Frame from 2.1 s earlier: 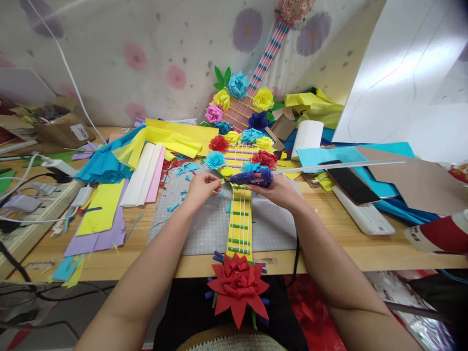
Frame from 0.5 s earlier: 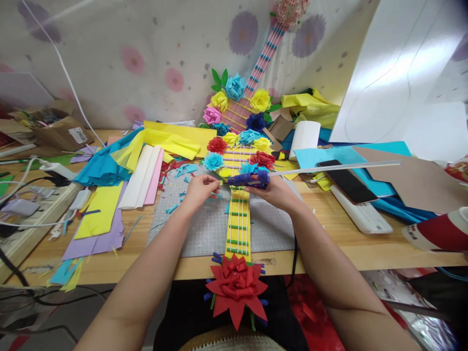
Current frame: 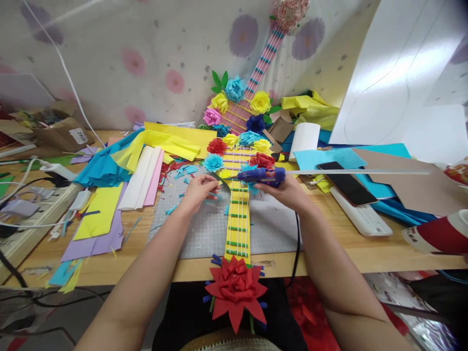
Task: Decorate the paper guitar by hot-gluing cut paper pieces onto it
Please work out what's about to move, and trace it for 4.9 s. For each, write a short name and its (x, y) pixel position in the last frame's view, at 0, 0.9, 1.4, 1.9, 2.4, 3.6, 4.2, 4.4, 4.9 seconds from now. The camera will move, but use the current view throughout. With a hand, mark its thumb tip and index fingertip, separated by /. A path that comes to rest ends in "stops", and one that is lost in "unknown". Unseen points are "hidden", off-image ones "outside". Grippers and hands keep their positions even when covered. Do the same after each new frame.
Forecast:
blue hot glue gun: (263, 175) (300, 156) (299, 156) (299, 156) (295, 157) (284, 162) (277, 165) stops
left hand: (220, 182)/(215, 182) (221, 183)/(213, 179) (220, 181)/(213, 177) (221, 179)/(213, 176) (219, 178)/(213, 175) (198, 185)/(194, 182) (201, 191)/(196, 189) (204, 190)/(198, 189) (200, 188)/(196, 186)
right hand: (256, 185)/(257, 183) (288, 159)/(287, 170) (287, 159)/(284, 166) (287, 160)/(286, 168) (283, 161)/(283, 170) (273, 166)/(275, 174) (268, 169)/(270, 173) stops

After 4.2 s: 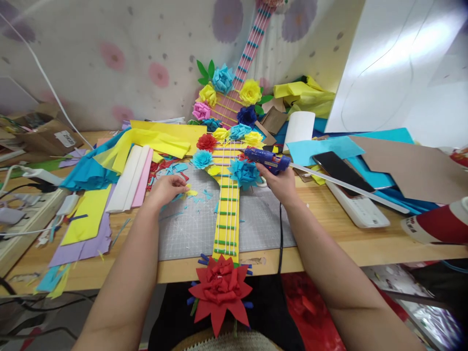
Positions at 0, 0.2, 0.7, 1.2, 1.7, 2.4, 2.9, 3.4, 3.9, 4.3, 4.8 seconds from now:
blue hot glue gun: (266, 159) (265, 159) (264, 158) (263, 160) (246, 181) (243, 183) (243, 181) (244, 181) (246, 181) (256, 171) (273, 160)
small yellow paper piece: hidden hidden hidden (188, 180) (210, 187) (211, 187) (212, 186) (212, 186) (208, 182) (208, 179) (212, 178)
left hand: (191, 189)/(185, 188) (193, 189)/(187, 188) (189, 187)/(185, 185) (189, 183)/(186, 180) (211, 189)/(203, 181) (212, 187)/(200, 177) (214, 188)/(202, 177) (213, 187)/(200, 177) (211, 183)/(202, 182) (211, 185)/(207, 182) (210, 182)/(211, 183)
right hand: (256, 164)/(259, 168) (255, 166)/(258, 169) (255, 166)/(257, 168) (252, 169)/(256, 171) (239, 189)/(241, 187) (237, 192)/(237, 187) (237, 189)/(239, 186) (238, 190)/(238, 185) (239, 190)/(239, 186) (245, 180)/(246, 175) (259, 167)/(259, 166)

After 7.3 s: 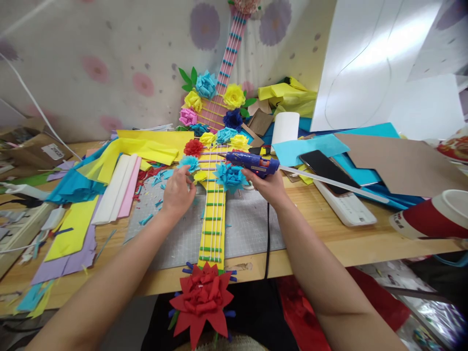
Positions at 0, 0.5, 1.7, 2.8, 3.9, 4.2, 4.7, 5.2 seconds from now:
blue hot glue gun: (253, 163) (253, 163) (253, 163) (254, 163) (252, 165) (251, 166) (250, 167) (245, 171)
left hand: (190, 184)/(190, 166) (197, 188)/(187, 175) (202, 181)/(196, 159) (200, 182)/(193, 158) (194, 183)/(185, 177) (186, 180)/(180, 180) (147, 185)/(147, 182) (178, 197)/(174, 194)
right hand: (242, 171)/(243, 168) (240, 172)/(243, 172) (240, 171)/(243, 170) (241, 171)/(244, 172) (239, 172)/(244, 175) (238, 174)/(243, 175) (238, 175)/(244, 177) (234, 178)/(238, 177)

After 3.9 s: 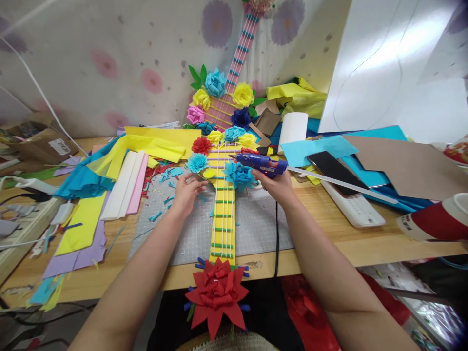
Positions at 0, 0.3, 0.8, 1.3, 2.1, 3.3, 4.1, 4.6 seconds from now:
blue hot glue gun: (263, 164) (261, 165) (259, 167) (254, 170) (231, 188) (225, 193) stops
left hand: (203, 181)/(193, 174) (194, 178)/(189, 177) (156, 182)/(155, 179) (186, 194)/(181, 192) (199, 194)/(193, 194) (200, 195)/(196, 195) stops
right hand: (250, 171)/(254, 174) (249, 172)/(253, 174) (248, 174)/(253, 176) (244, 177)/(248, 176) (223, 196)/(233, 195) (221, 200)/(226, 197) stops

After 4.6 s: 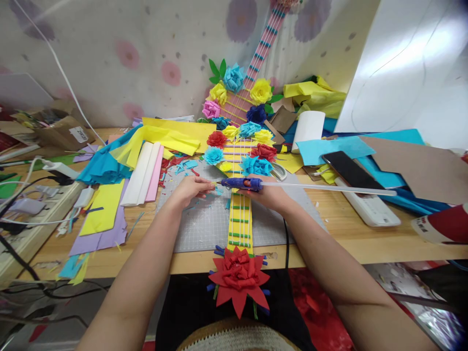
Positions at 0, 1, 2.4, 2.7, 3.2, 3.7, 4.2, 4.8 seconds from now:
blue hot glue gun: (245, 183) (320, 146) (300, 167) stops
small yellow paper piece: (216, 182) (210, 179) (219, 173) (222, 172) (220, 174) (222, 172) (225, 166) hidden
left hand: (219, 187)/(214, 187) (213, 180)/(209, 182) (217, 182)/(218, 152) (220, 181)/(220, 153) (218, 183)/(217, 151) (224, 174)/(211, 156) (217, 165)/(216, 150) (233, 173)/(235, 164)
right hand: (239, 191)/(243, 188) (305, 151)/(302, 161) (225, 179)/(222, 170) (227, 175)/(224, 168) (224, 178)/(222, 174) (224, 173)/(226, 167) (235, 165)/(233, 165) (246, 152)/(244, 151)

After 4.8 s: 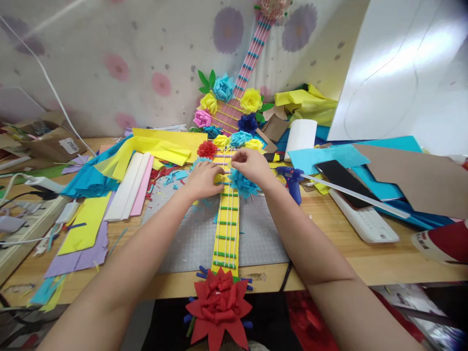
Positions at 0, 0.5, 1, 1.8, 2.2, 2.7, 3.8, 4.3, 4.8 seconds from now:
left hand: (222, 185)/(224, 176) (217, 179)/(217, 181) (215, 179)/(215, 181) (213, 180)/(214, 181) (213, 179)/(214, 181) (206, 174)/(208, 174) (190, 198)/(188, 197) (191, 200)/(188, 201) (191, 189)/(190, 187)
right hand: (234, 165)/(232, 164) (230, 169)/(228, 166) (225, 173)/(223, 171) (220, 176)/(219, 175) (220, 177)/(218, 175) (222, 176)/(217, 171) (214, 178)/(211, 178) (251, 192)/(254, 194) (281, 182)/(292, 184)

